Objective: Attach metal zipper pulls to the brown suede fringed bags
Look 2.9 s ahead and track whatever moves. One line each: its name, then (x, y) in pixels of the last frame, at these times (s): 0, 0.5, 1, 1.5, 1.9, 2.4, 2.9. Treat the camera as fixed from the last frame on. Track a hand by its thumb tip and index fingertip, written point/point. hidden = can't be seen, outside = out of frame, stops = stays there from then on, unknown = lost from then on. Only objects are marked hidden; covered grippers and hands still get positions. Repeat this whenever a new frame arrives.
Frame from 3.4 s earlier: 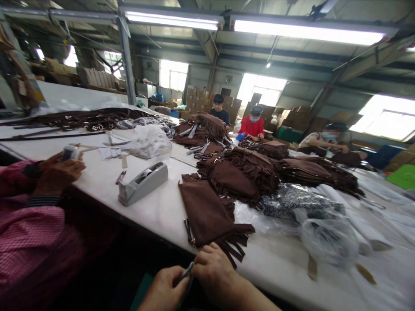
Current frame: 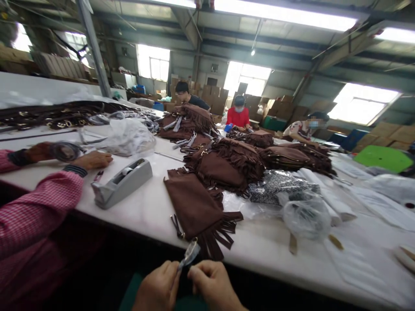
left hand: (177, 271)/(180, 277) (171, 276)/(178, 277) (172, 278)/(179, 271) (178, 273)/(183, 282) (186, 270)/(184, 281) (183, 275)/(180, 281) (180, 281)/(180, 290)
right hand: (187, 266)/(191, 287) (176, 264)/(184, 285) (179, 268)/(183, 282) (185, 280)/(182, 288) (184, 277)/(183, 286) (183, 271)/(183, 276) (185, 266)/(182, 270)

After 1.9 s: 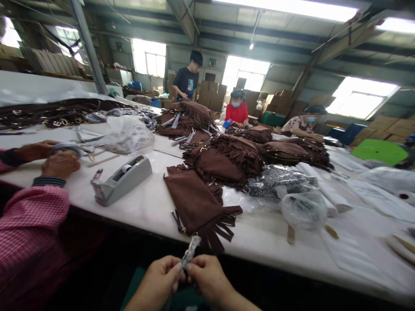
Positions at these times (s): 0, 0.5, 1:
left hand: (187, 261)/(186, 272) (185, 266)/(182, 272) (182, 271)/(182, 280)
right hand: (186, 268)/(185, 276) (184, 262)/(185, 267) (187, 257)/(184, 261)

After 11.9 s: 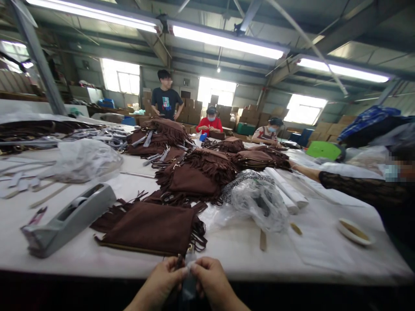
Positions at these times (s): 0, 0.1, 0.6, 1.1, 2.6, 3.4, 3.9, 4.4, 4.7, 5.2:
gray wrapped strap with metal clasp: (190, 268) (189, 270) (187, 280) stops
left hand: (191, 266)/(187, 268) (187, 260)/(185, 269) (181, 274)/(179, 283) (188, 282)/(178, 287) (186, 280)/(180, 286) (185, 284)/(179, 289) stops
right hand: (190, 262)/(193, 274) (188, 263)/(193, 274) (189, 294)/(194, 304) (187, 287)/(192, 306) outside (188, 308)/outside outside outside outside (184, 306)/outside

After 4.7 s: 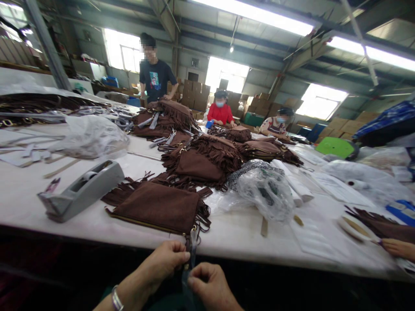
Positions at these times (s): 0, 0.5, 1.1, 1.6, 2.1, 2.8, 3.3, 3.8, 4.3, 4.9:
gray wrapped strap with metal clasp: (193, 256) (193, 255) (193, 254) (191, 254) (192, 252) (193, 244) stops
left hand: (192, 255)/(186, 260) (191, 257)/(186, 260) (191, 257)/(183, 259) (189, 266)/(183, 275) (189, 260)/(181, 271) (189, 256)/(188, 272) (180, 255)/(180, 271) (180, 249)/(179, 266) (178, 250)/(180, 264) (185, 241)/(181, 257)
right hand: (192, 282)/(188, 284) (188, 274)/(191, 282) (187, 263)/(189, 274) (189, 257)/(190, 272) (190, 259)/(192, 275) (189, 244)/(191, 256) (179, 250)/(183, 264) (179, 244)/(183, 258) (178, 252)/(184, 265) (180, 244)/(183, 258)

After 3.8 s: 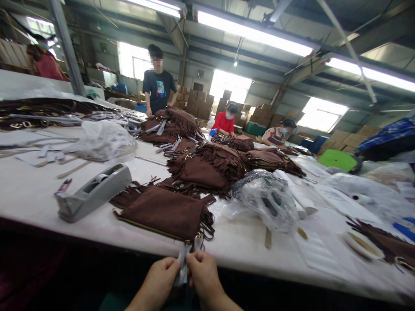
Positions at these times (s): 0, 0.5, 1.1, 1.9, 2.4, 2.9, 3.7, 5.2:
left hand: (187, 255)/(184, 273) (184, 256)/(184, 271) (191, 247)/(186, 264) (179, 257)/(170, 273) (158, 262)/(156, 282) (168, 262)/(166, 274) (174, 261)/(166, 278) (169, 268)/(171, 282)
right hand: (185, 250)/(188, 265) (184, 258)/(189, 272) (186, 250)/(188, 266) (180, 259)/(174, 252) (173, 262)/(167, 259) (172, 262)/(168, 259) (171, 273)/(167, 267) (173, 267)/(170, 270)

